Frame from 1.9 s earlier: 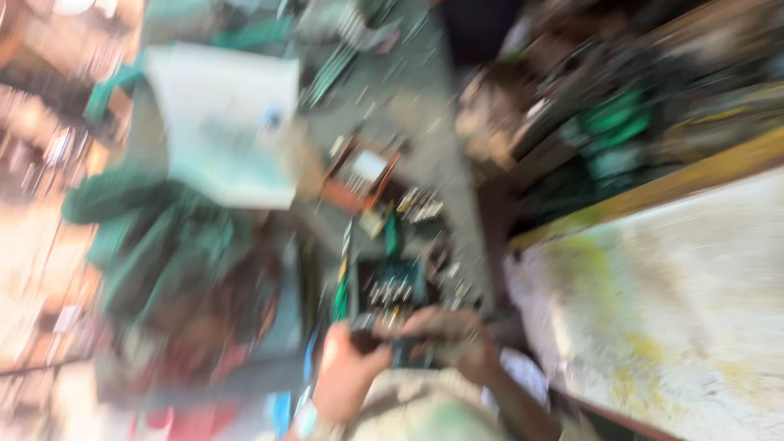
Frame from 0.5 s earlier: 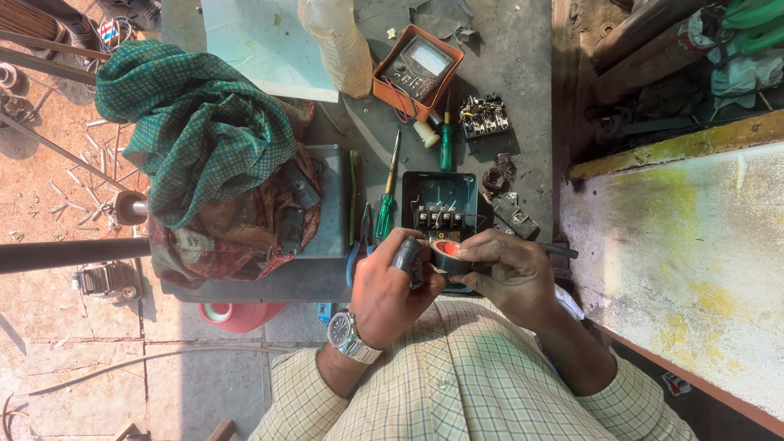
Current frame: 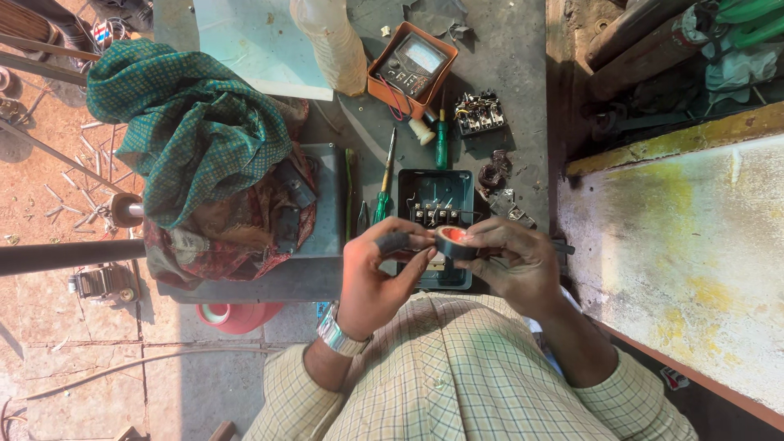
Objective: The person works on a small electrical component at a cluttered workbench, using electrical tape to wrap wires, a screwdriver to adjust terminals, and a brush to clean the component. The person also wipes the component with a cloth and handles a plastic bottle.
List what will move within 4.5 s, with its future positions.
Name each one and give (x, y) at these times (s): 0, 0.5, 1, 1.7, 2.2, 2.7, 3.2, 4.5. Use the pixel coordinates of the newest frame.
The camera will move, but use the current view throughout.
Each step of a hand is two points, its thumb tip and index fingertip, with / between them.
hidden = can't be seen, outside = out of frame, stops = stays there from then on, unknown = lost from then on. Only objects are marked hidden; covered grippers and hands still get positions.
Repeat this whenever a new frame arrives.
black electrical tape roll with red core: (454, 243) (509, 212) (456, 239) (436, 230) (434, 231) (432, 245) (433, 238) (436, 238)
left hand: (434, 250)/(432, 238) (446, 197)/(447, 181) (436, 216)/(437, 209) (429, 228)/(425, 213) (429, 224)/(423, 215) (425, 226)/(417, 231) (423, 230)/(417, 213) (422, 222)/(425, 220)
right hand: (467, 261)/(468, 242) (512, 230)/(522, 211) (460, 253)/(459, 240) (437, 252)/(439, 234) (437, 252)/(438, 237) (430, 262)/(432, 252) (433, 249)/(433, 247) (432, 253)/(432, 246)

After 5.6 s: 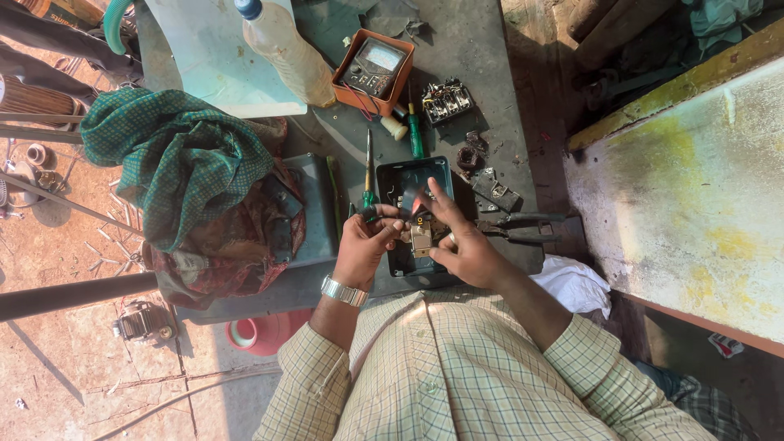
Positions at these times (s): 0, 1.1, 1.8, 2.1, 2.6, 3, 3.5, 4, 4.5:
black electrical tape roll with red core: (412, 203) (416, 207) (429, 226) (437, 199) (432, 197) (435, 212) (436, 226) (431, 198) (438, 209)
left hand: (400, 223)/(398, 214) (412, 217)/(405, 215) (408, 216)/(404, 222) (412, 220)/(413, 218) (419, 230)/(417, 221) (421, 225)/(418, 220) (417, 220)/(406, 225) (415, 224)/(407, 231) (409, 233)/(411, 227)
right hand: (437, 253)/(435, 183) (415, 228)/(415, 209) (437, 234)/(435, 217) (471, 228)/(471, 181) (444, 227)/(450, 171) (436, 232)/(452, 199) (438, 240)/(451, 215) (463, 239)/(478, 164) (438, 232)/(448, 172)

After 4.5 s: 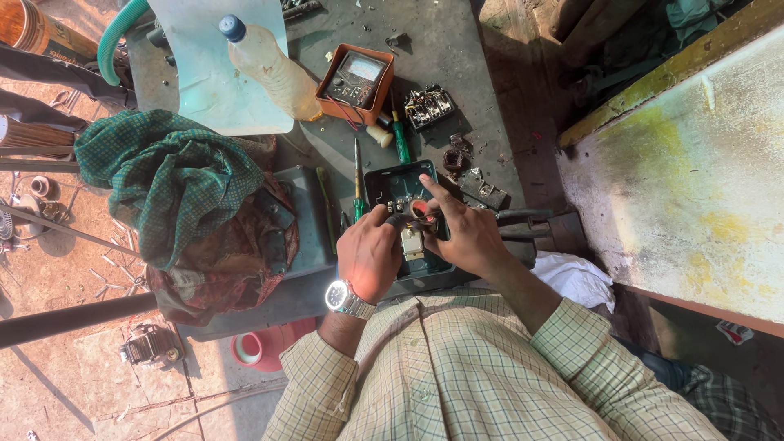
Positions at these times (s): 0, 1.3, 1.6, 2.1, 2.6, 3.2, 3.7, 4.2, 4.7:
black electrical tape roll with red core: (423, 212) (420, 200) (429, 217) (421, 232) (423, 222) (426, 223) (432, 224) (429, 223) (428, 237)
left hand: (395, 237)/(396, 230) (397, 235)/(394, 234) (394, 237)/(395, 234) (392, 229)/(393, 228) (399, 227)/(393, 234) (394, 235)/(392, 235) (416, 224)/(411, 230) (419, 236)/(414, 233) (422, 235)/(413, 234)
right hand: (425, 235)/(429, 174) (438, 235)/(449, 170) (428, 234)/(435, 175) (433, 244)/(443, 204) (450, 234)/(438, 194) (425, 239)/(425, 190) (425, 242)/(425, 192) (434, 233)/(420, 225) (426, 234)/(427, 234)

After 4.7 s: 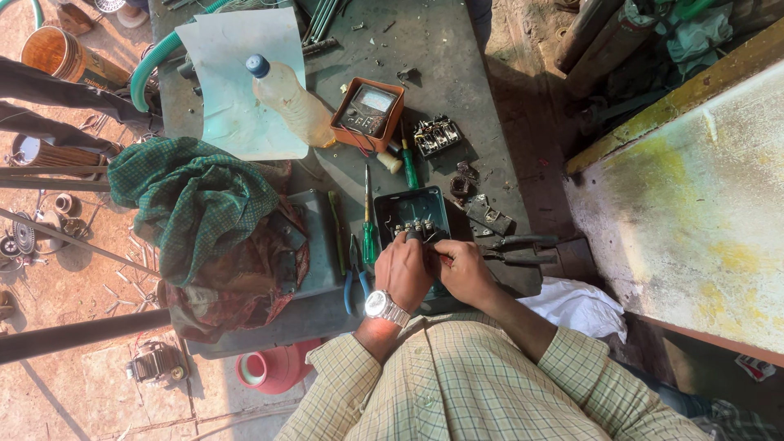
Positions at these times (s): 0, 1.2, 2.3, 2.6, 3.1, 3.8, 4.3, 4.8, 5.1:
black electrical tape roll with red core: (432, 258) hidden hidden hidden hidden hidden hidden (478, 160) (466, 139)
left hand: (426, 255)/(418, 255) (415, 241)/(411, 248) (427, 257)/(427, 253) (426, 253)/(422, 253) (428, 255)/(420, 258) (426, 267)/(419, 267) (410, 251)/(404, 254) (422, 258)/(414, 253) (418, 254)/(410, 244)
right hand: (431, 255)/(431, 255) (432, 257)/(428, 259) (435, 257)/(434, 271) (432, 253)/(428, 256) (436, 261)/(432, 261) (439, 277)/(438, 275) (426, 293)/(427, 288) (468, 168)/(471, 137) (457, 149)/(460, 113)

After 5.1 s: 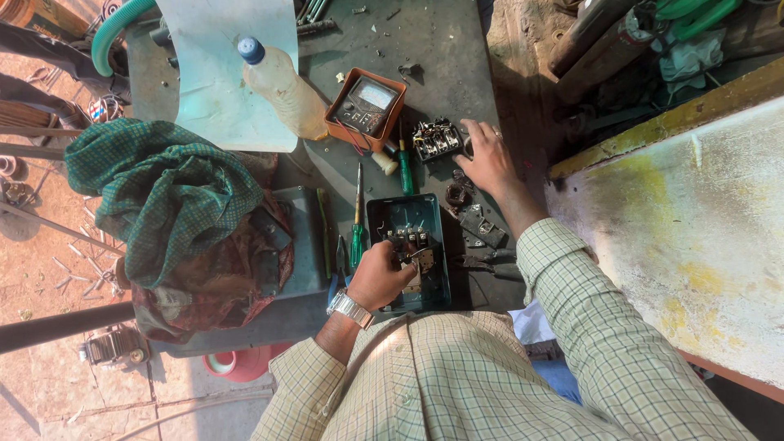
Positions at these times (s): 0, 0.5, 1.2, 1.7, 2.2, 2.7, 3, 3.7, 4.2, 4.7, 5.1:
left hand: (413, 266)/(405, 254) (416, 267)/(405, 233) (419, 272)/(410, 235) (408, 258)/(398, 266) (412, 260)/(402, 267) (409, 256)/(397, 270) (411, 260)/(403, 275) (399, 290)/(399, 284) (400, 269)/(392, 274) (397, 262)/(387, 269) (399, 271)/(396, 268)
right hand: (458, 156)/(465, 119) (429, 271)/(427, 262) (426, 263)/(441, 259) (429, 264)/(430, 262) (424, 265)/(436, 260) (439, 267)/(435, 257) (424, 281)/(416, 270) (416, 254)/(418, 249) (409, 270)/(406, 259) (409, 268)/(406, 258) (413, 250)/(419, 256)

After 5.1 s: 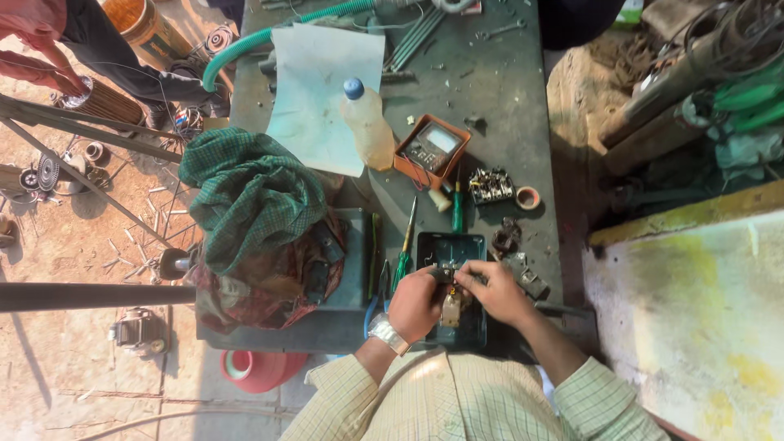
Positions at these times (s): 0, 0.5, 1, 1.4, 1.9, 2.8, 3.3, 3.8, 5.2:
black relay block with screw terminals and colored wires: (490, 186) (490, 186) (490, 186) (490, 186) (490, 186) (490, 186) (490, 186) (490, 186) (453, 350)
left hand: (445, 295)/(442, 292) (446, 282)/(437, 287) (447, 287)/(445, 284) (449, 286)/(446, 283) (447, 279)/(440, 281) (414, 272)/(414, 255) (424, 281)/(429, 271) (413, 268)/(416, 248) (397, 420)/(435, 281)
right hand: (459, 279)/(462, 286) (464, 285)/(464, 270) (463, 284)/(459, 278) (461, 281)/(463, 279) (466, 288)/(463, 269) (474, 287)/(473, 270) (470, 254)/(470, 243) (477, 203)/(502, 161) (418, 400)/(471, 366)

